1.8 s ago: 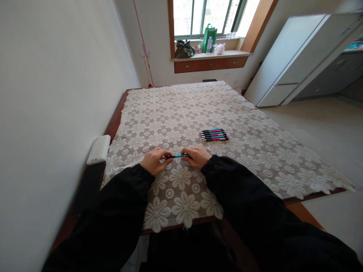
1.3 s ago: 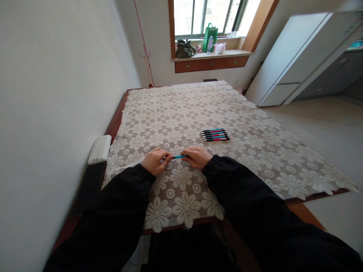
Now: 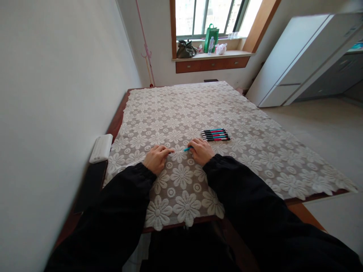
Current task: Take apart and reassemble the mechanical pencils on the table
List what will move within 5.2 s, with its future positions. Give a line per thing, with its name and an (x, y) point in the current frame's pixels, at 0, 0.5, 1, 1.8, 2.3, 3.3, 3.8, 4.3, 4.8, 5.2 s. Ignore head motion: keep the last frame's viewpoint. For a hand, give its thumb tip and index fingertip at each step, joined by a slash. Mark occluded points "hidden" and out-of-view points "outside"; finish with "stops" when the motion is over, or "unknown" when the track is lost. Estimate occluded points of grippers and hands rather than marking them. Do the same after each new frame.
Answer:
thin white inner refill tube: (179, 152) (180, 156) (182, 158) (179, 157) (179, 155) (181, 159) stops
left hand: (166, 155)/(175, 153) (169, 158)/(177, 154) (166, 159)/(179, 157) (169, 158)/(180, 154) (167, 156)/(169, 154) (172, 160)/(172, 159) (173, 161)/(173, 160) (173, 162)/(173, 162) (167, 158)/(171, 155) (169, 156)/(171, 156)
right hand: (191, 149)/(187, 149) (189, 150)/(185, 151) (190, 150)/(183, 151) (181, 159)/(182, 157) (186, 155)/(186, 157) (188, 160)/(188, 159) (184, 156)/(182, 154) (187, 150)/(185, 149) (188, 151)/(187, 150) (186, 154)/(185, 153)

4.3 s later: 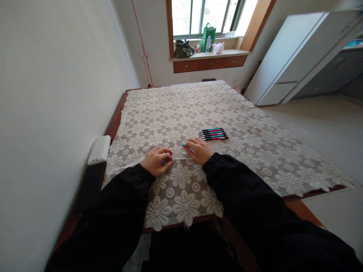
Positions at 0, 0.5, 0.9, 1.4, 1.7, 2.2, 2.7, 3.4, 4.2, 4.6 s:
teal pencil barrel: (184, 145) (186, 150) (183, 153) (183, 150) (183, 151) (184, 150) (180, 153) (169, 155) (169, 155) (170, 158)
left hand: (172, 162)/(172, 162) (165, 158)/(170, 155) (167, 156)/(170, 156) (167, 155)/(170, 155) (168, 154)/(171, 154) (168, 155)/(172, 154) (173, 159)/(174, 154) (164, 149)/(165, 148) (172, 158)/(176, 152) (174, 160)/(175, 155)
right hand: (186, 149)/(184, 149) (187, 151)/(186, 150) (185, 154)/(184, 153) (186, 151)/(184, 151) (184, 150)/(183, 151) (184, 149)/(181, 150) (181, 153)/(183, 152) (183, 154)/(181, 153) (182, 153)/(181, 153) (178, 159)/(180, 158)

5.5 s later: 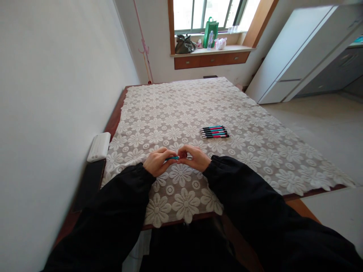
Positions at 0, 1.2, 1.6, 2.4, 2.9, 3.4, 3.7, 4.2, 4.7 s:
teal pencil barrel: (174, 158) (164, 150) (164, 151) (163, 151) (166, 153) stops
thin white inner refill tube: hidden (178, 157) (178, 157) (177, 154) (187, 140) (185, 146) (185, 145) (185, 145) (180, 149)
left hand: (175, 160)/(176, 156) (165, 147)/(162, 142) (168, 148)/(165, 144) (164, 143)/(162, 141) (172, 154)/(174, 150) stops
right hand: (176, 162)/(179, 156) (179, 158)/(179, 157) (180, 158)/(180, 157) (185, 152)/(178, 153) (189, 141)/(190, 141) (191, 143)/(193, 142) (192, 142)/(193, 142) (191, 143)/(193, 142) (185, 147)/(187, 147)

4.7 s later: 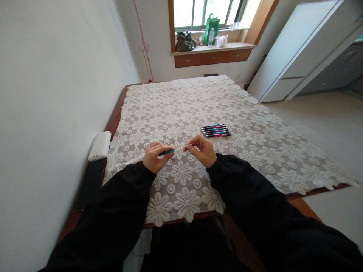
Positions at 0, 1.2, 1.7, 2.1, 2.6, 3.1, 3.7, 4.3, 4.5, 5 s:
thin white inner refill tube: (180, 148) (180, 154) stops
right hand: (186, 147)/(188, 147) (183, 156)/(184, 156) (183, 156)/(184, 156) (183, 156)/(184, 157) (184, 155)/(186, 157) (184, 156)/(184, 157) (182, 157)/(184, 159) stops

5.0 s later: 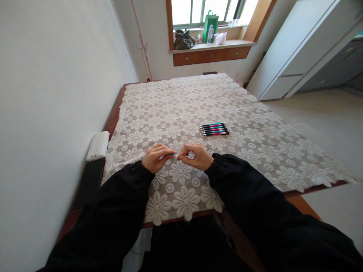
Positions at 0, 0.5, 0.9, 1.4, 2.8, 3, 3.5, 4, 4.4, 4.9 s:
teal pencil barrel: (168, 155) (168, 154) (162, 151) (161, 150) (160, 148) (160, 148) (161, 148) (163, 150) stops
thin white inner refill tube: (177, 154) (176, 154) (172, 147) hidden hidden hidden hidden (174, 145) (175, 147) (175, 148)
left hand: (173, 156)/(177, 154) (172, 156)/(176, 153) (167, 151)/(170, 150) (166, 149)/(168, 148) (165, 146)/(166, 146) (166, 146)/(166, 146) (167, 147)/(168, 147) (168, 149)/(169, 149) (169, 150)/(170, 149) (170, 151)/(171, 151)
right hand: (179, 158)/(182, 159) (179, 156)/(182, 158) (175, 167)/(170, 157) (175, 169)/(167, 162) (181, 147)/(184, 147) (184, 146)/(184, 144) (184, 143)/(181, 142) (182, 146)/(181, 145) (181, 147)/(180, 146) (180, 150)/(179, 149)

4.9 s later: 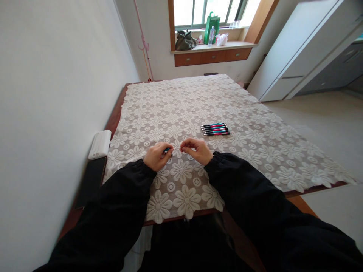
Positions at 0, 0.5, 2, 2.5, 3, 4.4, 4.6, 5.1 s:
black pencil grip with tip: (171, 156) (171, 156) hidden hidden (180, 153) (190, 139) (190, 140) (186, 147)
right hand: (182, 149)/(181, 149) (181, 148)/(180, 148) (176, 163)/(173, 142) (175, 171)/(167, 161) (182, 155)/(178, 152) (188, 141)/(189, 139) (188, 142)/(184, 141) (185, 148)/(180, 148)

